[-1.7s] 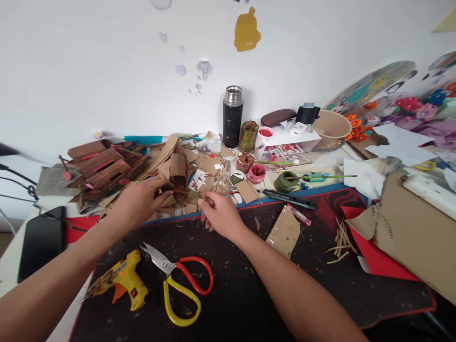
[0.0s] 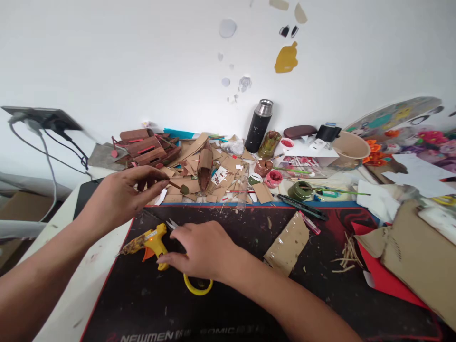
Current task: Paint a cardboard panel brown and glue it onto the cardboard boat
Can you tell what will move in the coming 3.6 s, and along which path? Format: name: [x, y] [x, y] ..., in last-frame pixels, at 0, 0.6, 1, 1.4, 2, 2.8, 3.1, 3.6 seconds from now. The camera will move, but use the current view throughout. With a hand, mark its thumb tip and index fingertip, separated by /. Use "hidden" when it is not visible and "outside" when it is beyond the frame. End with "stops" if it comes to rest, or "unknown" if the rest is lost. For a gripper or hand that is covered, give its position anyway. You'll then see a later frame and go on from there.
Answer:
yellow hot glue gun: [148, 241] [149, 239] [151, 230] [196, 201] [232, 174] [234, 182] stops
thin brown cardboard panel: [164, 181] [133, 193] [125, 192] [118, 190] [176, 178] [191, 172] stops
left hand: [167, 182]/[164, 182] [131, 198]/[131, 196] unknown
right hand: [154, 260]/[174, 242] [145, 258]/[164, 247] [158, 243]/[169, 247] [199, 211]/[201, 220] [228, 189]/[226, 196] [236, 186]/[233, 204] [239, 184]/[228, 197] [237, 185]/[232, 200]

